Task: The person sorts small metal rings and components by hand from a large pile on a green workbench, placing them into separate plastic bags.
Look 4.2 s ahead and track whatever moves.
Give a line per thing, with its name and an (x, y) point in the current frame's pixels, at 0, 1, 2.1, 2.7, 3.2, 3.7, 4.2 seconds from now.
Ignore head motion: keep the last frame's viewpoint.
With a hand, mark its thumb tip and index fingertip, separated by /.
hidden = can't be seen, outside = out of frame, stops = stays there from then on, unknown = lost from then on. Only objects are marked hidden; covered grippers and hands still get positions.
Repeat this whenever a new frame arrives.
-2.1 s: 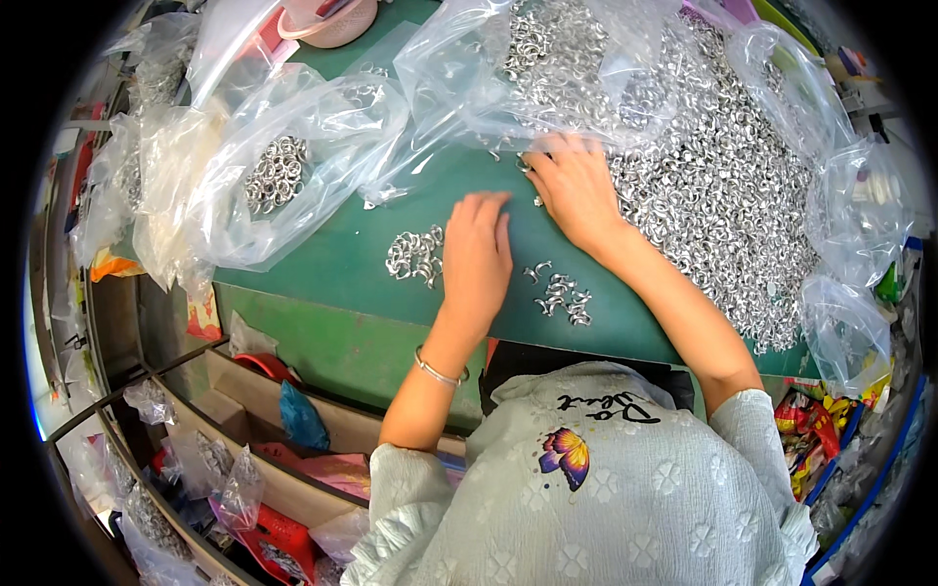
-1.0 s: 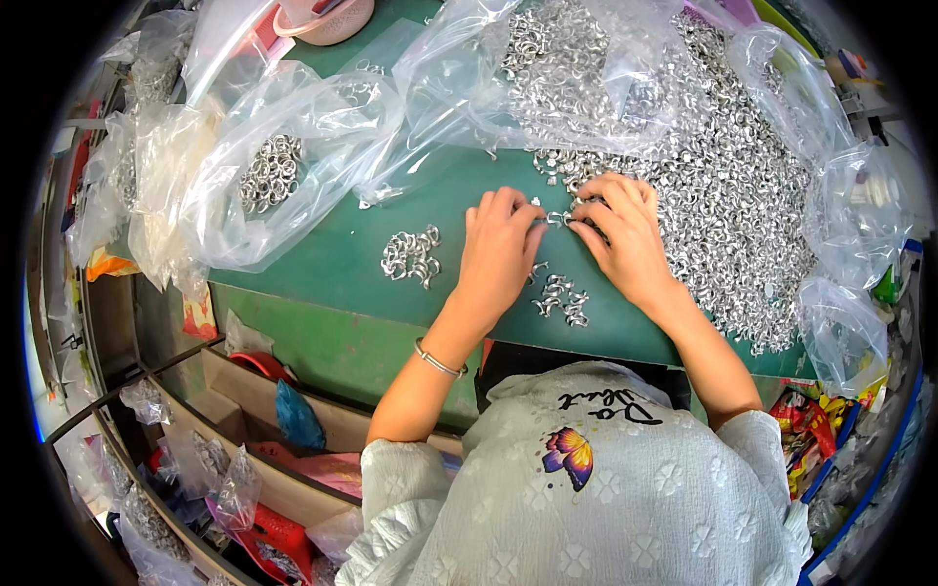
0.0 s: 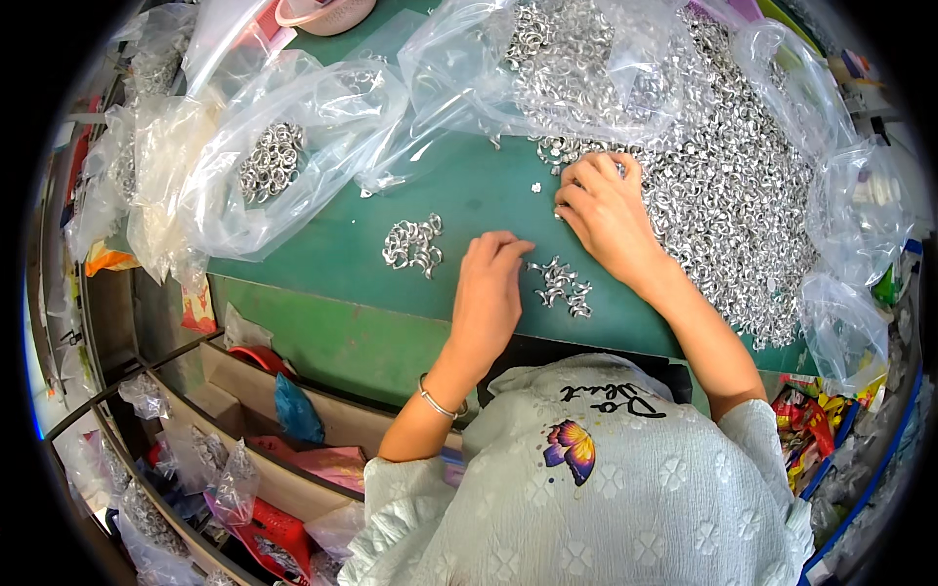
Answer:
small bunch of silver metal pieces: hidden hidden (511, 186) (507, 221) (513, 233) (507, 230) (478, 218)
left hand: (510, 261)/(521, 242) (500, 254)/(498, 242) (481, 210)/(486, 183) (447, 212)/(449, 187) (449, 221)/(453, 197) (449, 221)/(452, 204) (435, 236)/(432, 217)
right hand: (562, 209)/(563, 199) (576, 219)/(573, 204) (550, 199)/(540, 169) (536, 232)/(532, 220) (548, 240)/(529, 210) (509, 213)/(508, 203) (481, 224)/(492, 214)

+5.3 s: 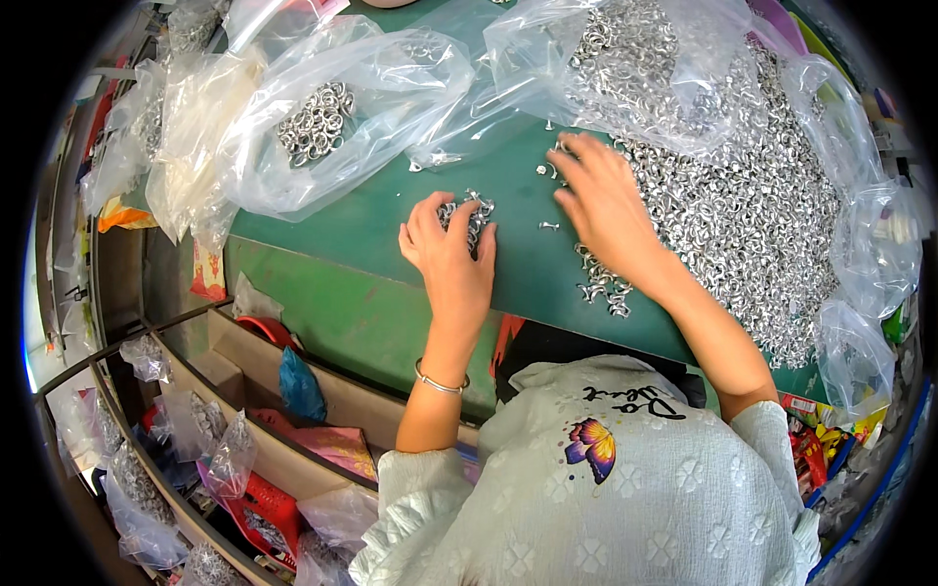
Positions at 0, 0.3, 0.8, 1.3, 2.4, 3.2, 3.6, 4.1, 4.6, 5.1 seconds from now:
left hand: (488, 231)/(473, 205) (490, 227)/(480, 200) (534, 234)/(534, 222) (533, 221)/(520, 194) (548, 271)/(552, 248) (512, 155)/(518, 130) (514, 162)/(520, 136) (521, 167)/(521, 151) (542, 181)/(559, 159) (536, 219)/(538, 202)
right hand: (562, 190)/(562, 146) (554, 188)/(545, 149) (582, 193)/(577, 176) (527, 171)/(523, 154) (563, 189)/(555, 160) (579, 176)/(571, 150) (577, 148)/(565, 128) (576, 173)/(558, 150) (606, 206)/(591, 183) (580, 209)/(574, 181)

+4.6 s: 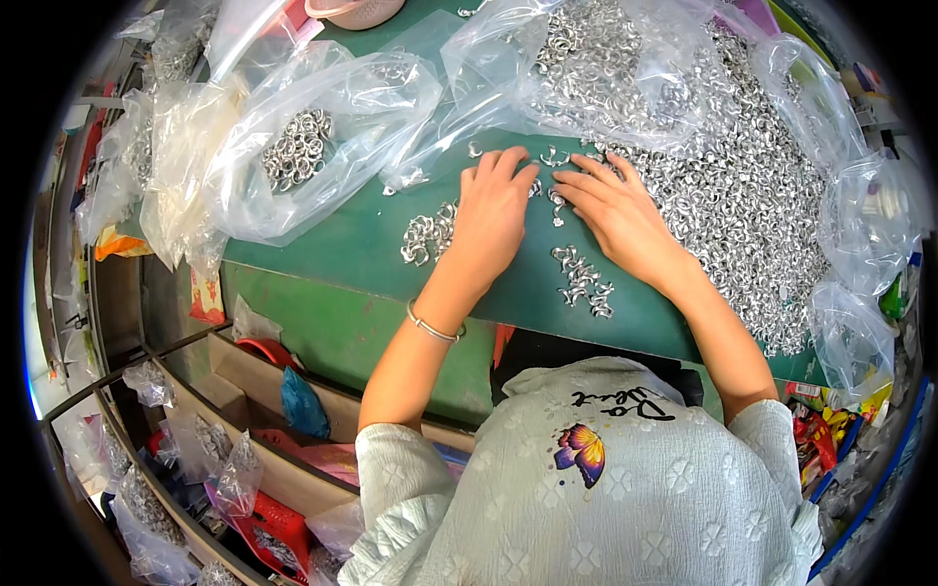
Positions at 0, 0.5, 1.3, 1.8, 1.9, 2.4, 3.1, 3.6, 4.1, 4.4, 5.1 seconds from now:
curved silver metal piece: hidden hidden hidden (557, 199) (557, 205) (638, 286) (759, 379) (785, 395) (789, 390) (789, 380) (756, 321)
left hand: (517, 190)/(532, 167) (513, 227)/(514, 211) (503, 239)/(503, 229) (518, 244)/(513, 224) (531, 247)/(525, 221) (630, 290)/(631, 274) (741, 374)/(753, 370) (773, 392)/(782, 386) (776, 384)/(790, 377) (775, 371)/(789, 368) (754, 317)/(754, 312)
right hand: (582, 209)/(566, 187) (556, 214)/(548, 187) (529, 219)/(523, 201) (557, 191)/(550, 187) (577, 198)/(563, 197) (651, 278)/(640, 265) (762, 384)/(769, 377) (788, 399)/(792, 392) (788, 402)/(799, 389) (789, 391)/(798, 380) (786, 347)/(790, 341)

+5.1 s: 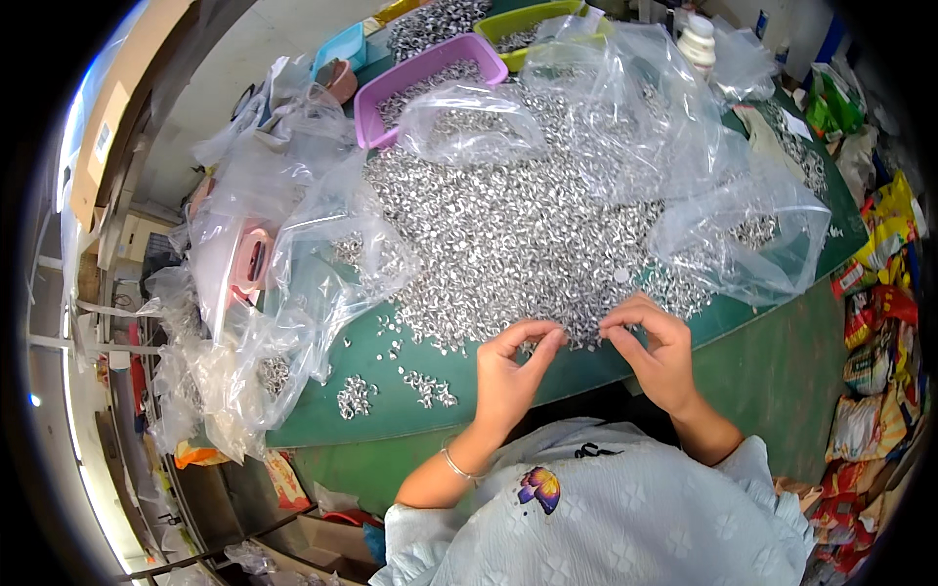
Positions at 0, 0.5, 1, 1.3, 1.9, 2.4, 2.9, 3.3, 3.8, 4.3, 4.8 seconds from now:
left hand: (554, 334)/(557, 329) (400, 105)/(383, 93) (407, 349)/(410, 341) (391, 382)/(390, 372) (406, 368)/(393, 354) (399, 367)/(388, 352) (406, 367)/(398, 356) (383, 394)/(377, 381) (390, 389)/(381, 380) (399, 394)/(384, 382) (429, 389)/(417, 376)
right hand: (605, 334)/(604, 327) (569, 334)/(564, 327) (480, 355)/(481, 345) (426, 355)/(418, 348) (423, 341)/(414, 333) (426, 351)/(423, 346) (424, 339)/(416, 332) (409, 333)/(402, 330) (408, 344)/(406, 339) (398, 345)/(395, 339) (424, 357)/(422, 353)

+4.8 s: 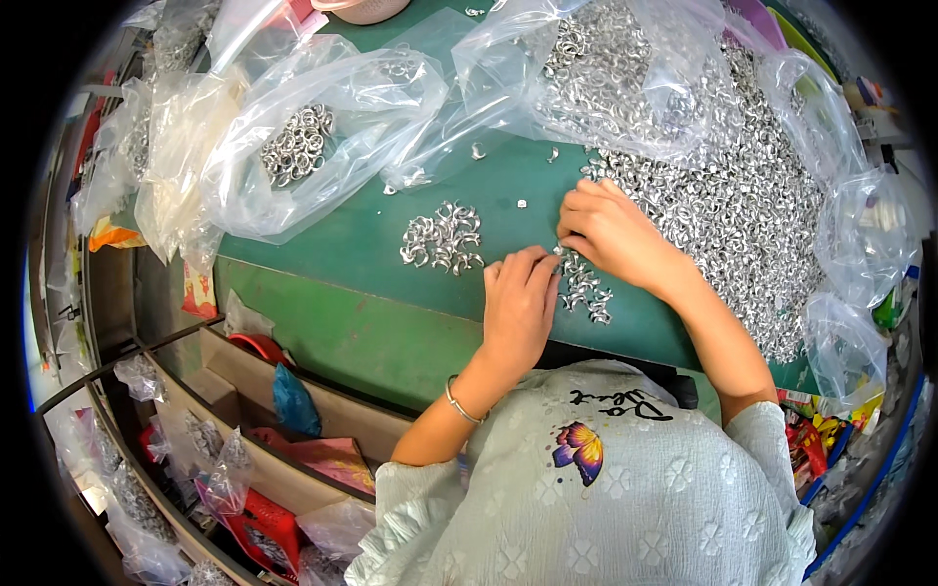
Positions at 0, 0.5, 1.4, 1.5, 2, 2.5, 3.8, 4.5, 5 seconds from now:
left hand: (552, 277)/(555, 256) (533, 270)/(530, 257) (552, 251)/(558, 234) (552, 252)/(557, 237) (534, 246)/(534, 237) (525, 196)/(525, 178) (496, 234)/(487, 215) (534, 183)/(534, 146) (492, 193)/(488, 164)
right hand: (567, 235)/(568, 229) (581, 192)/(578, 189) (587, 183)/(581, 178) (584, 185)/(580, 179) (591, 249)/(589, 242) (588, 188)/(584, 172) (557, 180)/(550, 143) (561, 149)/(562, 107) (574, 199)/(562, 155)

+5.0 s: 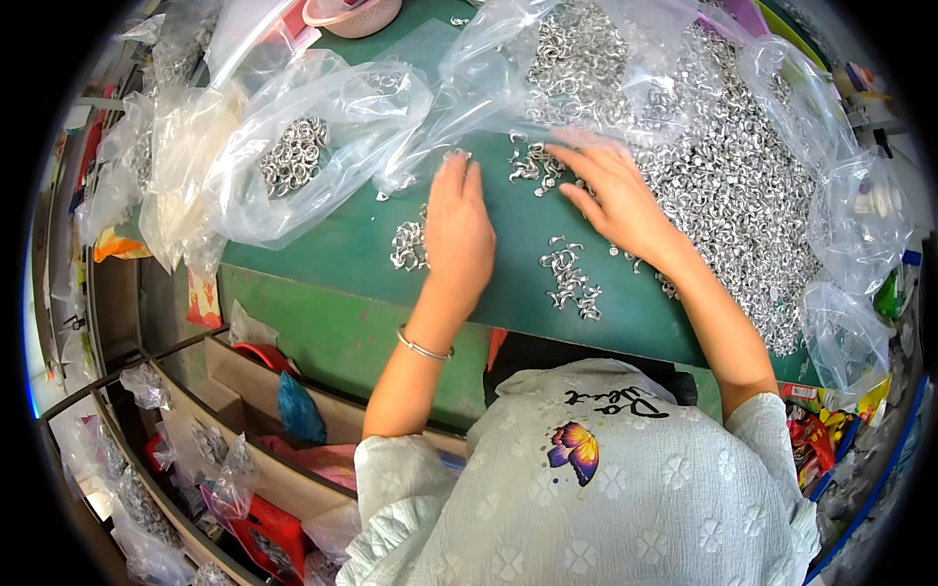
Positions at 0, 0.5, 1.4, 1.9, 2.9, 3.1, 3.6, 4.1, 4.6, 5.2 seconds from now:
small silver metal piece: hidden hidden (432, 158) (654, 270) (839, 389) hidden hidden hidden hidden hidden
left hand: (480, 198)/(475, 170) (492, 228)/(488, 204) (431, 170)/(427, 168) (650, 275)/(642, 238) (595, 298)/(597, 275) (527, 259)/(527, 232) (522, 214)/(519, 190) (531, 257)/(537, 238) (540, 262)/(545, 244) (535, 262)/(542, 250)
right hand: (560, 200)/(546, 158) (543, 204)/(518, 162) (522, 227)/(526, 202) (662, 301)/(662, 277) (832, 385)/(837, 384) (764, 343)/(779, 331) (602, 210)/(610, 180) (574, 202)/(567, 171) (598, 239)/(589, 218) (592, 266)/(565, 241)

